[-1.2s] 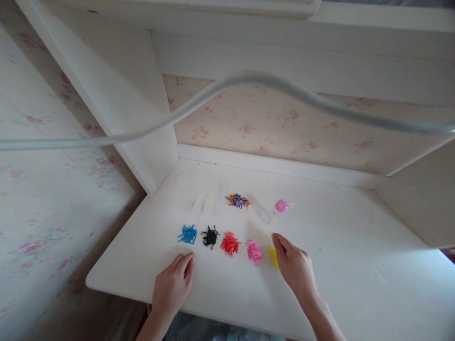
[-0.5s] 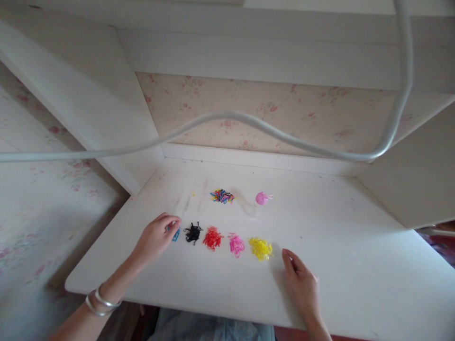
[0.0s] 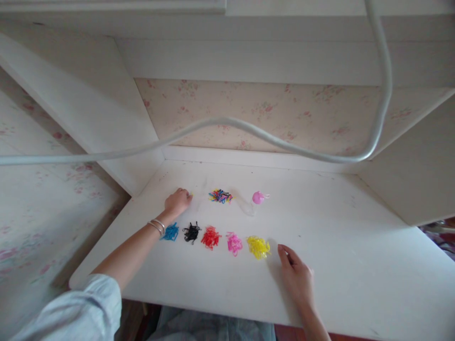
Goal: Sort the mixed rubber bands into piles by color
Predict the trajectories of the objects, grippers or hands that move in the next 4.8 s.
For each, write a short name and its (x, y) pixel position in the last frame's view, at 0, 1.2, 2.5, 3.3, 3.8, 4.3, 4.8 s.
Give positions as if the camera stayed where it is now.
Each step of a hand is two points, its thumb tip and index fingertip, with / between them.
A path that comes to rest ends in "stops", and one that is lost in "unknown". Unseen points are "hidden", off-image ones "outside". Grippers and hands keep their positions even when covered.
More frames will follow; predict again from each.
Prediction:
yellow rubber band: (191, 195) hidden (250, 242) hidden hidden hidden hidden
left hand: (192, 196)/(189, 197) (200, 191)/(196, 193) (248, 243)/(244, 248) (163, 248)/(160, 249) (162, 250)/(161, 249) (162, 251)/(162, 251) (160, 251)/(161, 253)
right hand: (281, 249)/(279, 248) (281, 247)/(278, 247) (281, 249)/(277, 249) (253, 264)/(249, 255) (258, 265)/(254, 261) (229, 216)/(230, 210) (230, 206)/(232, 207)

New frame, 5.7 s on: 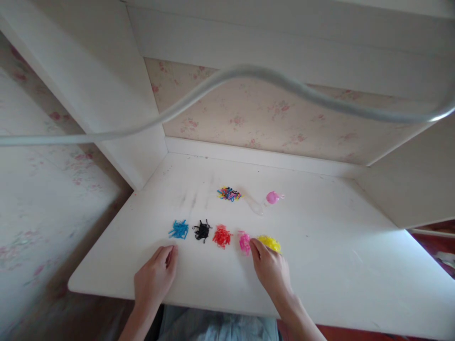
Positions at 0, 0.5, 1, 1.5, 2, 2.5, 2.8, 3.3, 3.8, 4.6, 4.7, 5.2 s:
yellow rubber band: hidden hidden (223, 196) (221, 195) (268, 239) (270, 238) hidden hidden hidden hidden hidden hidden
yellow rubber band: hidden hidden hidden hidden hidden hidden hidden hidden hidden (240, 204) (245, 209) (273, 239)
left hand: (174, 249)/(173, 249) (198, 243)/(195, 246) (221, 201)/(220, 200) (220, 194)/(217, 196) (266, 235)/(261, 240) (269, 235)/(265, 239) (228, 220)/(225, 224) (176, 248)/(176, 251) (179, 249)/(180, 252) stops
right hand: (254, 244)/(250, 242) (284, 259)/(278, 258) (288, 267)/(281, 265) (288, 267)/(280, 266) (292, 268)/(280, 265) (294, 269)/(281, 266) (293, 269)/(281, 267) (247, 230)/(242, 233) (242, 204)/(243, 198) (242, 208)/(242, 211) (242, 213)/(242, 215) (277, 241)/(272, 243)

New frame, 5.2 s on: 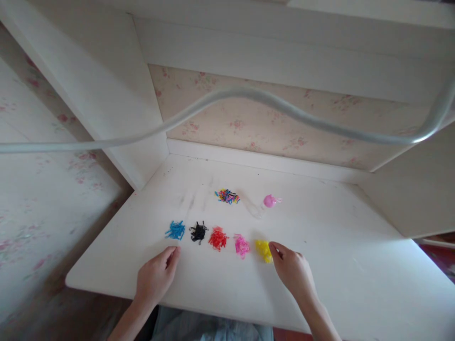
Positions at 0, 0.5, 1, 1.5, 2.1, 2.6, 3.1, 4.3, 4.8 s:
pink rubber band: hidden hidden hidden hidden hidden (228, 200) (245, 246) hidden hidden
left hand: (177, 252)/(176, 256) (212, 234)/(212, 239) (228, 209)/(226, 210) (232, 200)/(229, 199) (232, 200)/(230, 201) (229, 201)/(228, 201) (243, 249)/(244, 248) (151, 256)/(150, 252) (153, 260)/(152, 255)
right hand: (273, 246)/(268, 248) (286, 261)/(283, 258) (287, 255)/(282, 255) (288, 256)/(282, 254) (287, 256)/(281, 254) (287, 256)/(280, 255) (285, 257)/(279, 255) (236, 224)/(234, 226) (225, 202)/(228, 199)

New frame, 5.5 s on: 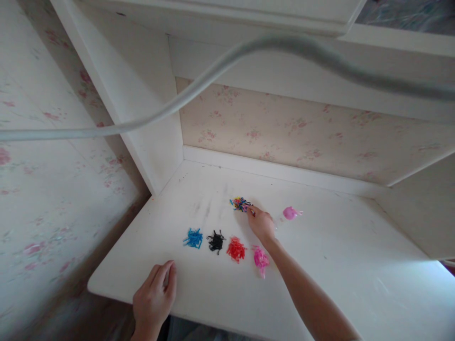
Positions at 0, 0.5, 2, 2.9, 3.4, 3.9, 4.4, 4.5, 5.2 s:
right hand: (249, 210)/(249, 208) (255, 210)/(253, 211) (253, 209)/(252, 207) (252, 209)/(254, 212) (251, 214)/(251, 213) (249, 218)/(247, 217) (245, 218)/(248, 222) (244, 218)/(249, 222) (250, 220)/(247, 217)

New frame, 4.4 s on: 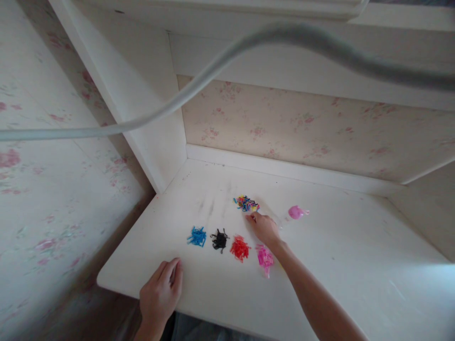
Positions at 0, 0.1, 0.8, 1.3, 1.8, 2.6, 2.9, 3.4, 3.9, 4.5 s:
black rubber band: (253, 218) (254, 219) (253, 218) (256, 218) (256, 218) (256, 218) (256, 218) (256, 218) (250, 213) (218, 237)
pink rubber band: hidden hidden (250, 215) (256, 218) (261, 220) (271, 254) hidden hidden hidden hidden
left hand: (179, 265)/(178, 261) (180, 265)/(179, 261) (179, 266)/(179, 261) (180, 265)/(179, 261) (180, 265)/(180, 261) (181, 265)/(180, 260) (198, 262)/(197, 258) (259, 224)/(256, 223) (252, 215)/(251, 216) (219, 238)/(218, 239)
right hand: (249, 216)/(252, 220) (248, 216)/(252, 221) (254, 219)/(251, 215) (256, 218)/(255, 220) (262, 220)/(260, 223) (276, 263)/(270, 256) (290, 265)/(283, 261) (308, 297)/(298, 290) (306, 295)/(295, 290) (300, 294)/(292, 288)

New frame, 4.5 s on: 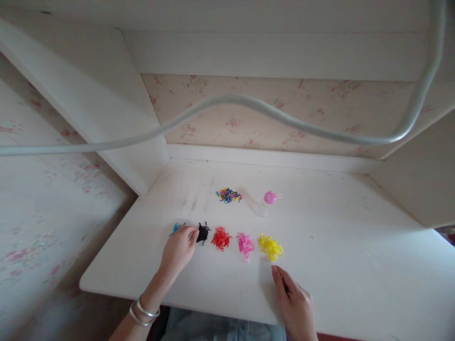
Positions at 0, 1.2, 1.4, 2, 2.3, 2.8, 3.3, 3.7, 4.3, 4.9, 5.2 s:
blue rubber band: hidden hidden hidden (232, 202) (204, 219) (183, 227) (188, 231) hidden hidden hidden hidden
left hand: (197, 231)/(198, 233) (167, 261)/(167, 256) (167, 261)/(167, 256) (168, 261)/(168, 257) (168, 262)/(168, 256) (167, 261)/(169, 256) (179, 253)/(183, 247) (183, 241)/(187, 231) (193, 224)/(194, 222) (216, 192)/(217, 193) (212, 190)/(211, 192)
right hand: (275, 274)/(271, 270) (227, 209)/(229, 209) (224, 201)/(230, 201) (232, 202)/(233, 205) (203, 217)/(205, 222) (183, 230)/(184, 231) (243, 255)/(239, 253) (259, 278)/(255, 273) (257, 278)/(251, 272) (260, 274)/(252, 271) (259, 274)/(252, 271)

